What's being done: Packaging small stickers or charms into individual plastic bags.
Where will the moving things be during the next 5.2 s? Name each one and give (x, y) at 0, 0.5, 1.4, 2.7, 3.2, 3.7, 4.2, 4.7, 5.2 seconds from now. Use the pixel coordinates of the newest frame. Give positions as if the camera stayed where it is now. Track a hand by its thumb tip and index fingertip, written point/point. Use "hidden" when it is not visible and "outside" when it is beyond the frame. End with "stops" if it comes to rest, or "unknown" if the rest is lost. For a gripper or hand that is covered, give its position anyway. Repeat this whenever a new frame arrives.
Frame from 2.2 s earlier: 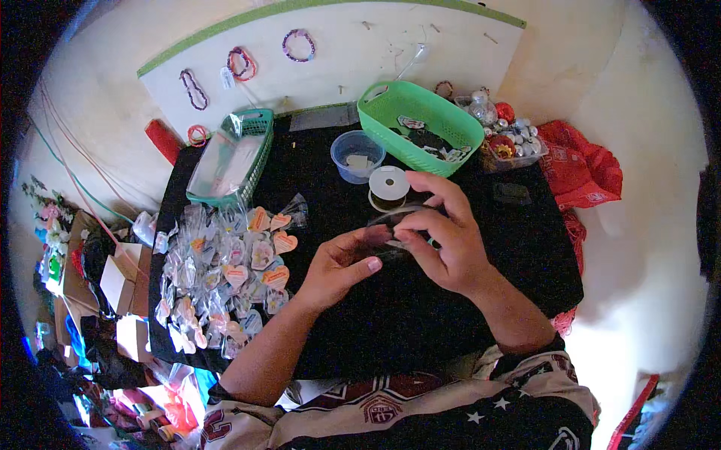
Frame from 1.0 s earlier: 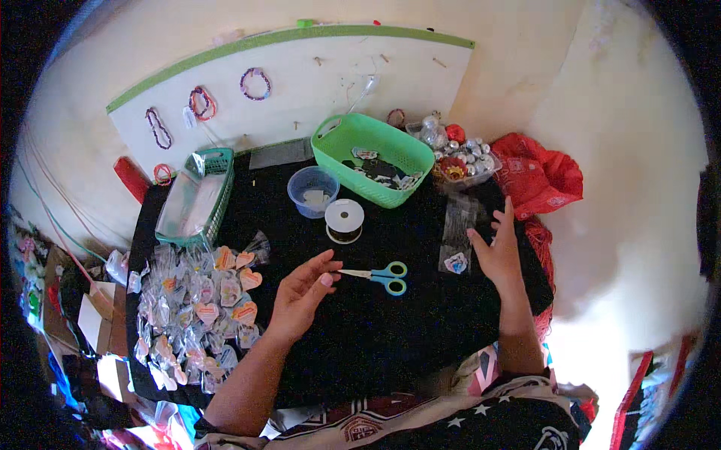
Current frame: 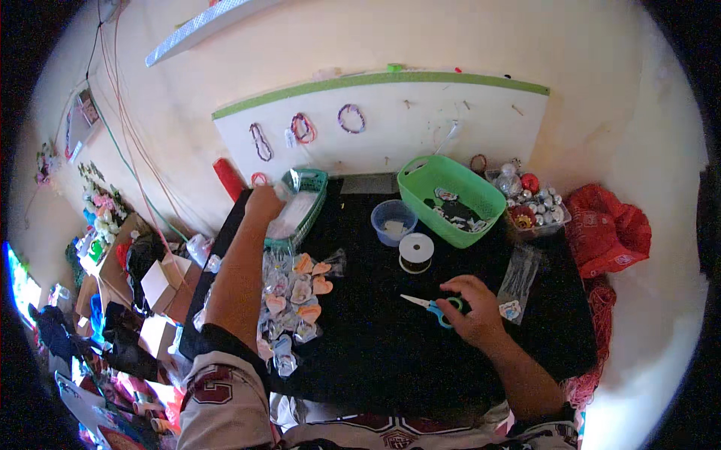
clear plastic bag: hidden (288, 192) (426, 296) (418, 328) (418, 318) (421, 321) (417, 319) (415, 314) (412, 319)
white sticker with blue figure: hidden hidden hidden hidden hidden hidden hidden (459, 219) (448, 264)
left hand: (284, 205)/(270, 200) (295, 219)/(280, 210) (406, 315)/(405, 315) (412, 332)/(412, 332) (410, 323)/(411, 325) (410, 328)/(410, 324) (408, 323)/(408, 322) stops
right hand: (440, 305)/(446, 288) (444, 303)/(450, 287) (435, 305)/(432, 299) (427, 320)/(431, 302) (463, 248)/(465, 239) (468, 210)/(469, 207) (464, 210)/(468, 199) (468, 226)/(466, 217) (460, 270)/(460, 260)

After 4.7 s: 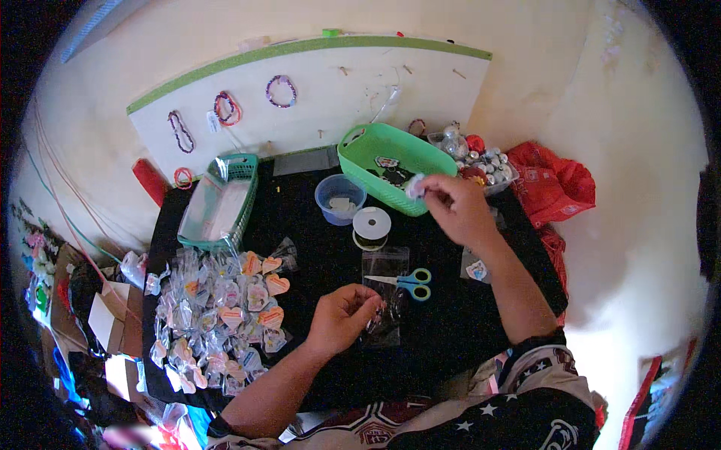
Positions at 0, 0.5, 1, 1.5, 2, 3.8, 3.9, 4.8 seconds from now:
clear plastic bag: (384, 295) (380, 301) (383, 306) (382, 307) (373, 292) (395, 267) (406, 262) (481, 242)
white sticker with blue figure: (415, 187) (411, 237) (392, 273) (383, 300) (373, 288) (391, 294) (398, 290) (481, 268)
left hand: (377, 302)/(378, 301) (375, 304)/(374, 301) (380, 308)/(379, 304) (380, 307)/(380, 303) (370, 300)/(372, 288) (366, 296)/(358, 267) (364, 294)/(353, 264) (363, 295)/(347, 261)
right hand: (426, 194)/(422, 185) (427, 241)/(425, 231) (412, 262)/(408, 254) (398, 294)/(387, 287) (393, 275)/(390, 269) (405, 274)/(403, 255) (414, 265)/(415, 243) (470, 218)/(494, 183)

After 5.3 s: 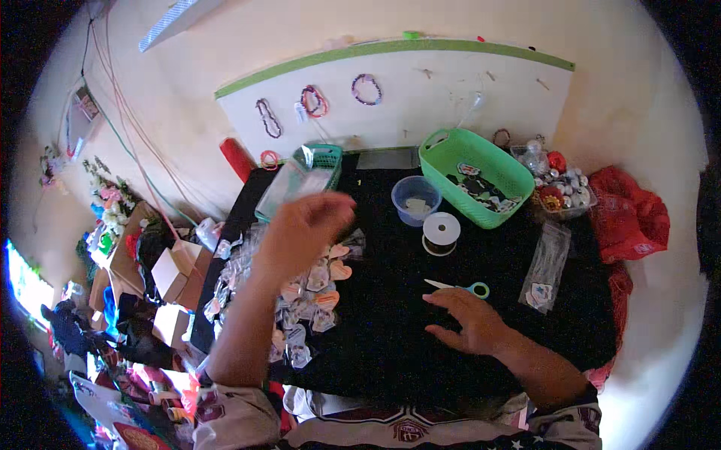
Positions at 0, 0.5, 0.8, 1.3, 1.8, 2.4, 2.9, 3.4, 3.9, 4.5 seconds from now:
clear plastic bag: hidden hidden (287, 174) (355, 190) (430, 289) (429, 309) (432, 310) (419, 312) (426, 318) (415, 328)
left hand: (342, 212)/(341, 206) (296, 203)/(282, 191) (284, 192)/(271, 183) (338, 195)/(342, 196) (425, 294)/(428, 295) (426, 309)/(424, 309) (426, 305)/(429, 310) (424, 306)/(438, 307) (428, 320)/(442, 320) (425, 322)/(430, 315)
right hand: (428, 332)/(425, 299) (433, 320)/(430, 288) (433, 318)/(430, 289) (436, 316)/(435, 287) (446, 294)/(449, 267) (438, 308)/(440, 277) (448, 293)/(456, 264) (447, 332)/(447, 287) (442, 323)/(451, 269) (439, 310)/(445, 269)

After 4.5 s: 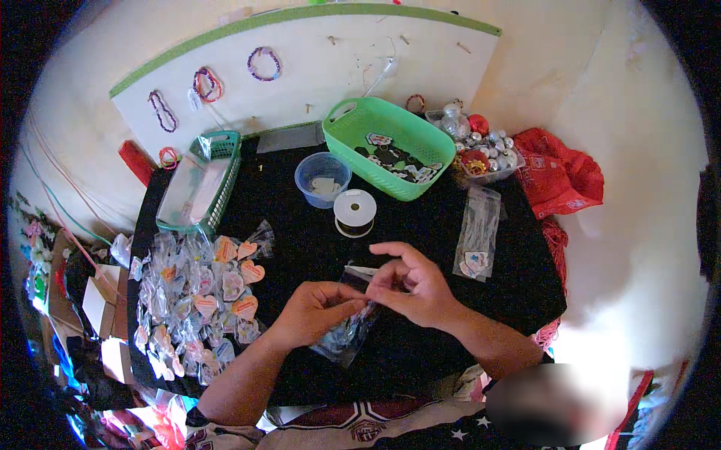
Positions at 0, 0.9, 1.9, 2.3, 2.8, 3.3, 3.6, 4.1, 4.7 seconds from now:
clear plastic bag: (351, 318) (353, 293) (349, 293) (346, 298) (346, 302) (341, 287) (342, 270) (360, 260) (445, 220)
white sticker with red figures: hidden hidden (398, 210) (360, 259) (355, 284) (342, 275) (346, 263) (380, 258) (431, 248)
left hand: (361, 310)/(365, 302) (355, 286)/(361, 284) (352, 287)/(354, 280) (353, 294)/(354, 286) (355, 299)/(355, 296) (345, 285)/(346, 275) (336, 284)/(339, 262) (332, 281)/(332, 247) (325, 272)/(330, 247)
right hand: (373, 297)/(372, 251) (381, 144)/(387, 139) (401, 217)/(402, 199) (377, 258)/(375, 247) (368, 277)/(363, 268) (362, 277)/(360, 244) (371, 264)/(371, 250) (388, 256)/(384, 244) (471, 199)/(491, 159)

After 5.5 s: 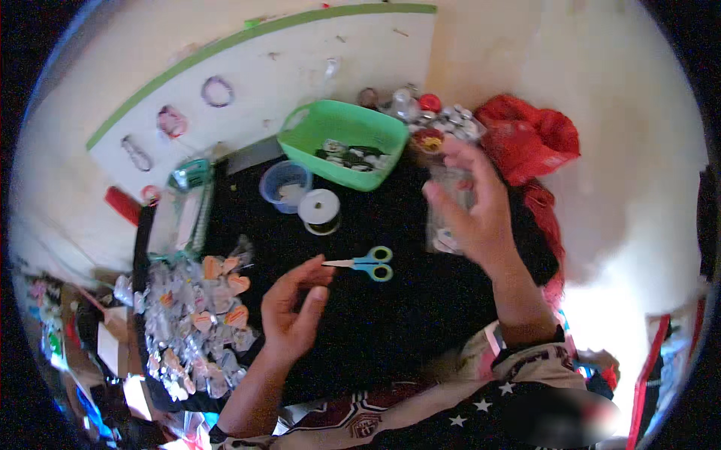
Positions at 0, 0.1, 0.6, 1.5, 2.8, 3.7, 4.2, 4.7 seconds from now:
clear plastic bag: hidden hidden hidden (171, 154) (353, 293) (342, 305) (335, 325) (354, 295)
left hand: (323, 287)/(319, 258) (322, 288)/(318, 261) (188, 209)/(182, 202) (171, 170)/(164, 175) (350, 289)/(347, 285) (338, 281)/(339, 278) (343, 288)/(354, 269) (349, 303)/(351, 290)
right hand: (432, 196)/(454, 148) (385, 240)/(393, 189) (354, 301)/(340, 268) (359, 294)/(348, 269) (357, 275)/(354, 254) (360, 292)/(353, 249) (362, 310)/(357, 298) (364, 285)/(373, 276)

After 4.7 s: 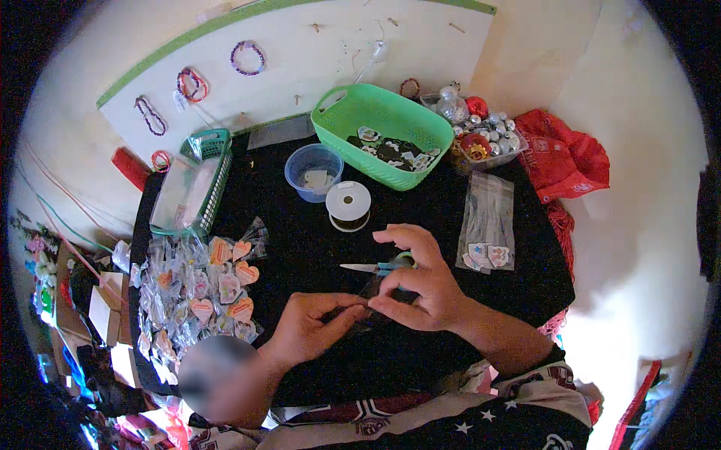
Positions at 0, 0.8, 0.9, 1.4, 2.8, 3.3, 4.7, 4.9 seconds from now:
clear plastic bag: (366, 306) (319, 268) (318, 269) (319, 271) (337, 282) (340, 285) (326, 280) (326, 275)
white sticker with dark print: hidden hidden hidden hidden (368, 142) (330, 238) (328, 277) (325, 277)
left hand: (359, 313)/(361, 299) (328, 277)/(337, 268) (320, 272)/(328, 264) (322, 268)/(330, 263) (345, 281)/(344, 267) (348, 287)/(347, 266) (339, 284)/(335, 265) (334, 283)/(329, 258)
right hand: (379, 298)/(390, 289) (359, 310)/(361, 302) (359, 310)/(363, 305) (391, 267)/(403, 264) (384, 137)/(374, 125) (345, 227)/(336, 212) (343, 266)/(343, 253) (351, 273)/(353, 263)

